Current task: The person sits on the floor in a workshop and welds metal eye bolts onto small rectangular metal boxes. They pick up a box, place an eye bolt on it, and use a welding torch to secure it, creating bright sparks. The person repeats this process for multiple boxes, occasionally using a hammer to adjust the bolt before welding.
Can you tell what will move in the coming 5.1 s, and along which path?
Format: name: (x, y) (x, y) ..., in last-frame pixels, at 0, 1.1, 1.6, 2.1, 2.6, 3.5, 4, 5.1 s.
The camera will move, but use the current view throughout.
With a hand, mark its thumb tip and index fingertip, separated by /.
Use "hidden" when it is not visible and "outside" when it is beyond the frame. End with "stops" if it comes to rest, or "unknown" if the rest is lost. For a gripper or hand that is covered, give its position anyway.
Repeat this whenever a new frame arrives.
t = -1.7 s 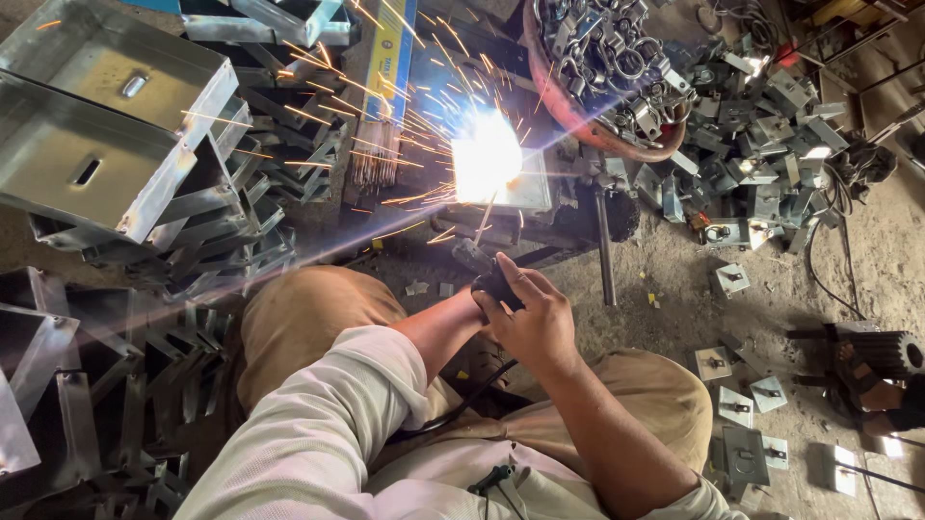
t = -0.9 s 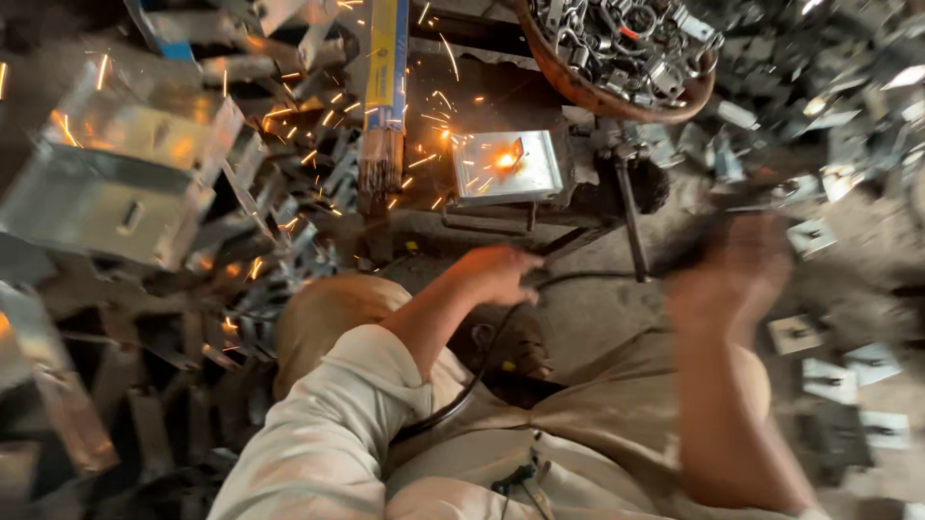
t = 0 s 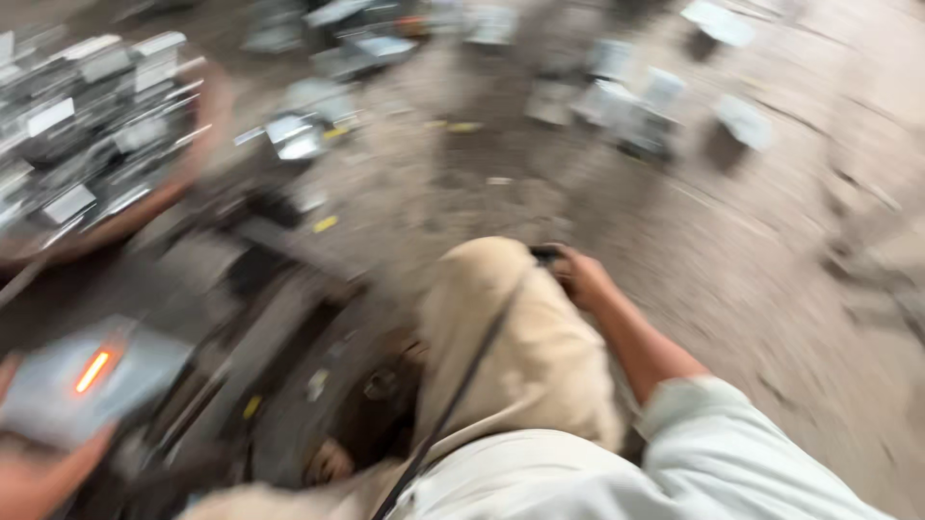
welding electrode holder with cable: (546, 256) hidden hidden hidden hidden (526, 235) stops
metal-handled hammer: (289, 253) (289, 253) (289, 253) (289, 253) (289, 253) (289, 253) (289, 253) (266, 227)
rectangular metal box: outside outside outside outside (78, 519) (239, 377) (224, 368) (155, 429)
metal eye bolt ring: hidden hidden hidden hidden hidden (127, 153) (156, 171) (163, 384)
right hand: (562, 251)/(554, 255) (498, 157)/(509, 184) (304, 264)/(315, 265) (287, 272)/(292, 268) (249, 325)/(252, 317) (288, 387)/(265, 369) (278, 370)/(257, 351) (324, 257)/(311, 226)

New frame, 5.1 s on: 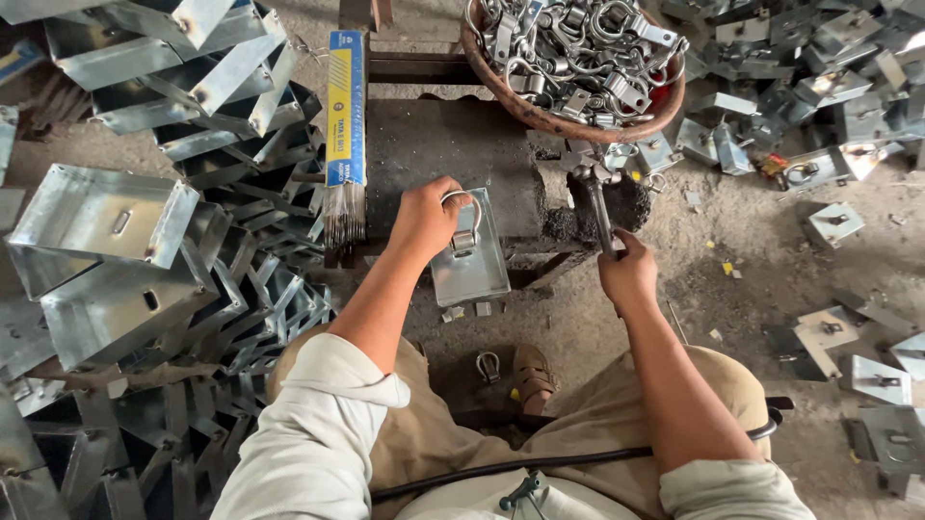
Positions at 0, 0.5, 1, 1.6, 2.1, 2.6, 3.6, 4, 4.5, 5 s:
welding electrode holder with cable: (776, 406) (776, 406) (776, 406) (776, 406) (776, 406) (793, 369) (829, 285) (616, 281) (588, 279) (584, 278)
metal-handled hammer: (597, 202) (856, 344) (533, 261) (522, 275) (609, 234) (625, 253) stops
rectangular metal box: (467, 251) (465, 260) (465, 248) (471, 245) (467, 194) (451, 209) (459, 201) stops
metal eye bolt ring: (462, 224) (468, 224) (462, 224) (462, 224) (457, 157) (443, 197) (455, 186) stops
left hand: (467, 196)/(462, 194) (473, 198)/(468, 199) (472, 206)/(458, 201) (450, 194)/(444, 189) (473, 224)/(467, 221) (449, 201)/(444, 189) (450, 179)/(450, 173) (445, 184)/(442, 179) stops
right hand: (604, 256)/(615, 230) (759, 309)/(813, 280) (560, 323)/(569, 287) (549, 311)/(556, 288) (616, 282)/(622, 249) (654, 293)/(671, 269) (867, 270)/(834, 265) (581, 268)/(612, 259) (550, 280)/(576, 256) (544, 278)/(567, 253)

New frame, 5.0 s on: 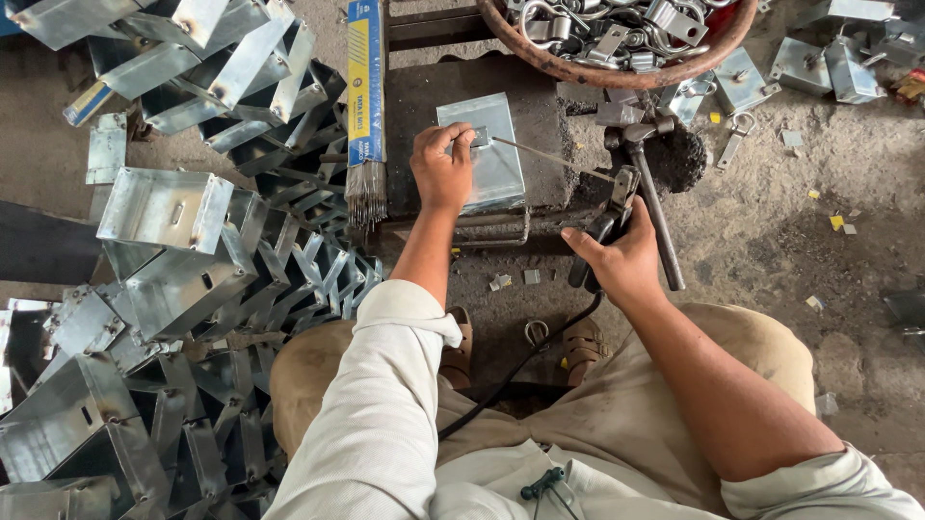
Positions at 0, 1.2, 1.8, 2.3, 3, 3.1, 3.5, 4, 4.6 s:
welding electrode holder with cable: (606, 228) (605, 218) (603, 217) (622, 208) (633, 260) (632, 259) (689, 273) (709, 271) (686, 223)
rectangular metal box: (481, 150) (478, 146) (476, 146) (478, 148) (465, 155) (458, 146) (449, 174) (504, 183) (495, 178)
metal eye bolt ring: (477, 137) hidden hidden (475, 138) (455, 161) (441, 154) (436, 191) (516, 179) hidden
left hand: (470, 133)/(465, 128) (461, 132)/(460, 127) (465, 134)/(463, 129) (466, 132)/(462, 128) (512, 200)/(431, 174) (489, 194)/(421, 177) (422, 235)/(494, 222) (470, 227)/(441, 158) (448, 233)/(436, 153)
right hand: (568, 230)/(599, 201) (569, 227)/(599, 209) (565, 227)/(595, 208) (588, 204)/(621, 190) (593, 216)/(633, 191) (611, 216)/(659, 192) (657, 212)/(690, 195) (662, 222)/(680, 211) (609, 234)/(636, 200)

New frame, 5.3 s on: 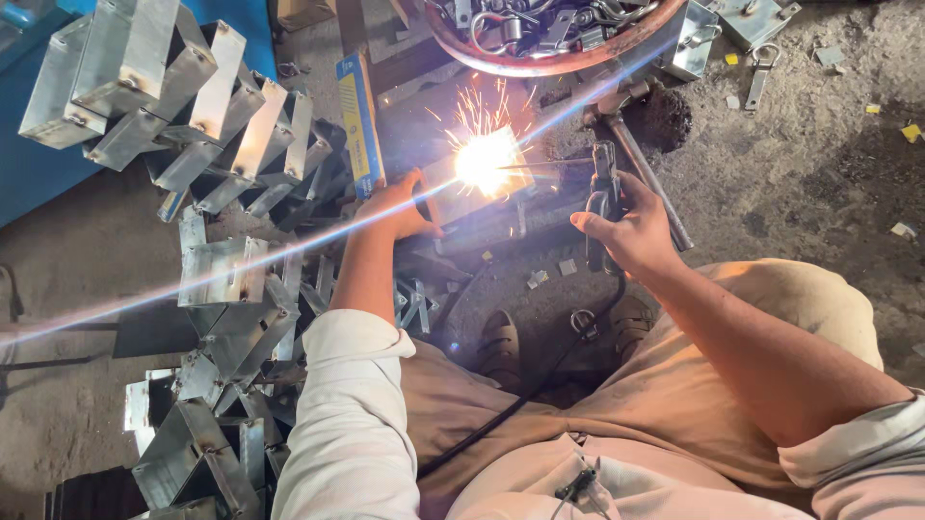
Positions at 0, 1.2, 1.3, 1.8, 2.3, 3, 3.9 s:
welding electrode holder with cable: (603, 202) (573, 213) (543, 222) (239, 454) (267, 432) (288, 428) (286, 425)
rectangular metal box: (476, 176) (476, 173) (481, 194) stops
left hand: (439, 240)/(416, 171) (448, 233)/(408, 158) (468, 240)/(423, 179) (596, 342)/(588, 299) (599, 335)/(594, 293) (596, 328)/(593, 287) (591, 337)/(589, 293)
right hand: (577, 218)/(593, 188) (585, 203)/(600, 175) (593, 197)/(609, 172) (461, 368)/(447, 314) (440, 359)/(426, 311) stops

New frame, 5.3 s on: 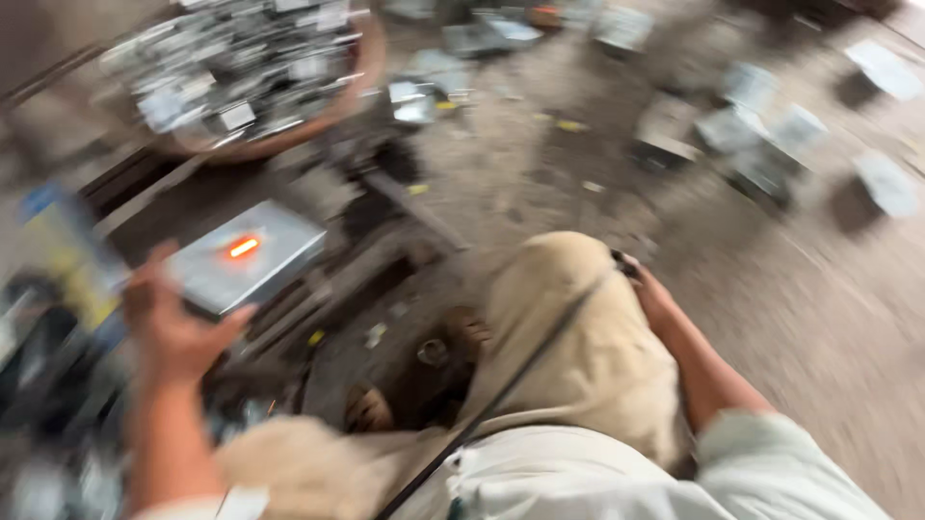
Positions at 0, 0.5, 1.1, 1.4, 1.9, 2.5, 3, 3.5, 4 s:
rectangular metal box: (243, 257) (462, 184) (763, 125) (763, 125) hidden hidden hidden hidden hidden
rectangular metal box: hidden hidden hidden hidden outside (144, 461) (275, 303) (284, 325) (344, 312)
left hand: (248, 310)/(174, 250) (478, 220)/(468, 108) (404, 306)/(384, 271) (247, 453)/(225, 428) outside outside (286, 320)/(279, 291) (287, 287)/(283, 275) (314, 101)/(291, 92)
right hand: (628, 263)/(602, 279) (607, 267)/(609, 286) (666, 232)/(663, 248) (541, 151)/(543, 170) (404, 236)/(408, 234) (365, 275)/(361, 266) (336, 285)/(338, 241) (341, 327)/(338, 296) (349, 312)/(353, 276)

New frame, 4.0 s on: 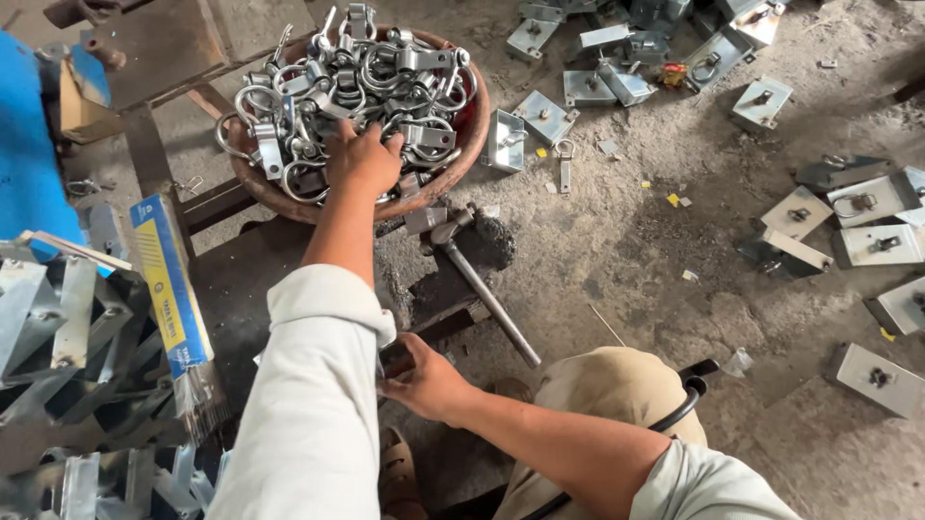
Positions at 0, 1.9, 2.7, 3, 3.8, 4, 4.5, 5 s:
welding electrode holder with cable: (698, 373) (698, 373) (698, 373) (698, 373) (698, 373) (698, 373) (685, 372) (673, 372)
metal-handled hammer: (480, 289) outside (373, 349) (336, 402) (400, 330) (437, 294) (439, 342) (439, 342)
rectangular metal box: (379, 361) (289, 396) (320, 358) (315, 353) (259, 403) (234, 369) (274, 345) (269, 336)
metal eye bolt ring: (361, 130) (265, 365) (297, 344) (294, 341) (240, 386) (194, 337) (262, 339) (255, 328)
left hand: (399, 136)/(377, 119) (240, 342)/(243, 338) (273, 331)/(259, 320) (269, 328)/(262, 318) (212, 375)/(205, 369) (254, 387)/(246, 382) (264, 335)/(254, 322) (261, 324)/(246, 323)
right hand: (381, 388)/(395, 337) (499, 487)/(480, 500) (422, 379)/(423, 344) (400, 411)/(402, 392) (457, 351)/(459, 316) (485, 316)/(479, 280) (514, 340)/(527, 297) (667, 370)/(644, 376)

